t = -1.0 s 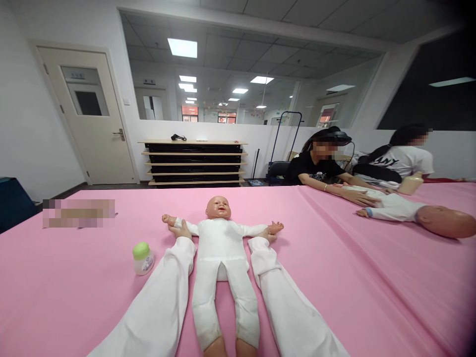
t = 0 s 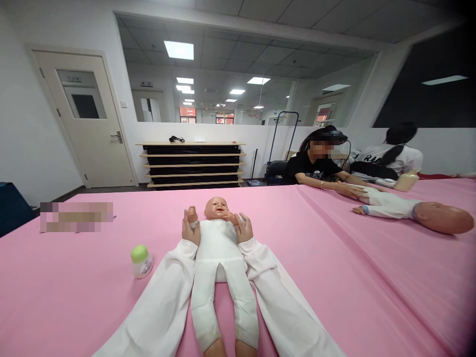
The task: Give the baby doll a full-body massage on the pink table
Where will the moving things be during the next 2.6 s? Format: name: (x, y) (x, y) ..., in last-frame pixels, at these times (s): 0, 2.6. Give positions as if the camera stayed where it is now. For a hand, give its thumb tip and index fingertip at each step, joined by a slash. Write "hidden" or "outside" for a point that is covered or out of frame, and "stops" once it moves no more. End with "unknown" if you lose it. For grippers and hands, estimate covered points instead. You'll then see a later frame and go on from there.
left hand: (197, 221)/(184, 209) (198, 226)/(194, 211)

